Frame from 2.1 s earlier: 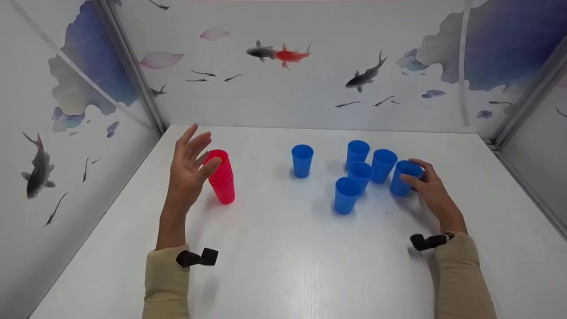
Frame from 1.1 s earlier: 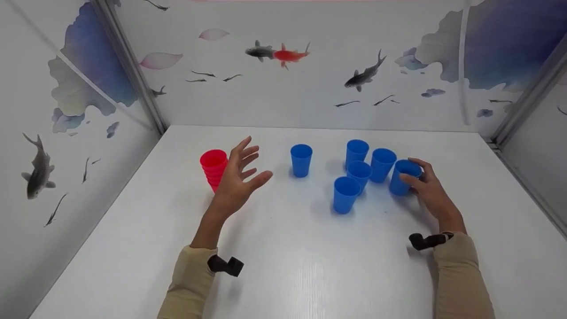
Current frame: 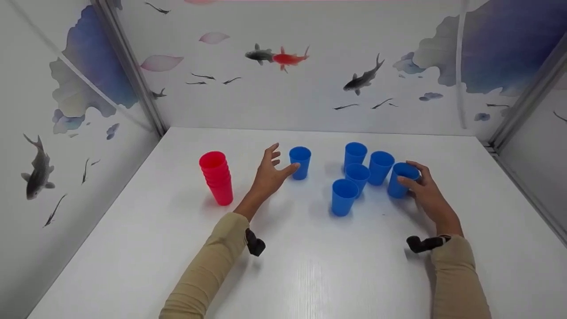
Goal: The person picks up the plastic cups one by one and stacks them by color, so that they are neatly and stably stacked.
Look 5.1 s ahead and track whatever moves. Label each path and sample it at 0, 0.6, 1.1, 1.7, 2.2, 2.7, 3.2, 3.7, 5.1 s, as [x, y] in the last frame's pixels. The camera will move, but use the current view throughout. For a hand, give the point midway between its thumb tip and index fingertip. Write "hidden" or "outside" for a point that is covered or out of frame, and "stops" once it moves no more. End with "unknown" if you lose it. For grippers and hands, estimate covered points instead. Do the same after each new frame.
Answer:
blue plastic cup: [300, 162] [300, 162] [300, 162] [300, 160] [303, 154] [332, 143] [379, 139] [409, 147] [405, 173]

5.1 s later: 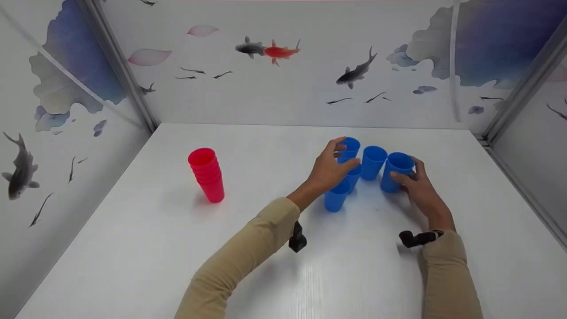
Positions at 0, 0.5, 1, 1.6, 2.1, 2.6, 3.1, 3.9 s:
blue plastic cup: [336, 197] [336, 197] [336, 193] [336, 188] [339, 165] [353, 143] [366, 138] [400, 143]
left hand: [354, 149] [338, 174] [339, 186] [339, 183] [340, 161] [354, 142] [367, 136] [400, 140]

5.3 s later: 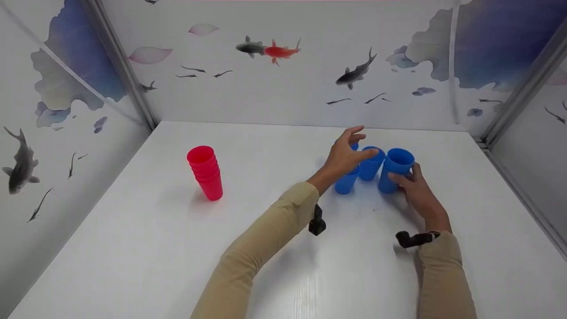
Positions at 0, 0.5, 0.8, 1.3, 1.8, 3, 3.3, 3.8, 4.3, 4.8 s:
blue plastic cup: [346, 182] [346, 182] [346, 182] [346, 175] [346, 174] [375, 138] [394, 132] [408, 139] [400, 158] [400, 158]
left hand: [373, 140] [352, 150] [347, 162] [350, 171] [349, 169] [378, 134] [396, 129] [409, 135] [393, 128] [353, 128]

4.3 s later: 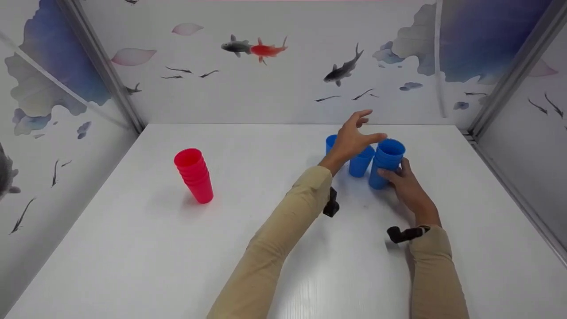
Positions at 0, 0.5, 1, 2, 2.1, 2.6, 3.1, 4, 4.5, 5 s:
blue plastic cup: [331, 144] [331, 144] [331, 144] [336, 149] [334, 147] [331, 139] [349, 125] [397, 126] [399, 131] [392, 148]
left hand: [381, 124] [342, 125] [337, 141] [339, 142] [337, 140] [334, 129] [355, 115] [402, 118] [403, 123] [379, 127]

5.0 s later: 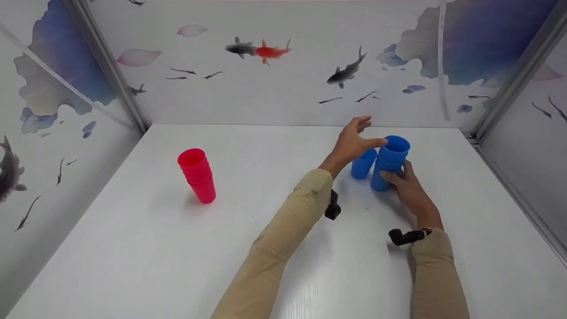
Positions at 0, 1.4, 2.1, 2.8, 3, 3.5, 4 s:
blue plastic cup: [362, 165] [364, 160] [358, 149] [368, 123] [374, 117] [396, 121] [399, 131]
left hand: [381, 130] [367, 152] [364, 140] [376, 114] [382, 108] [405, 113] [405, 123]

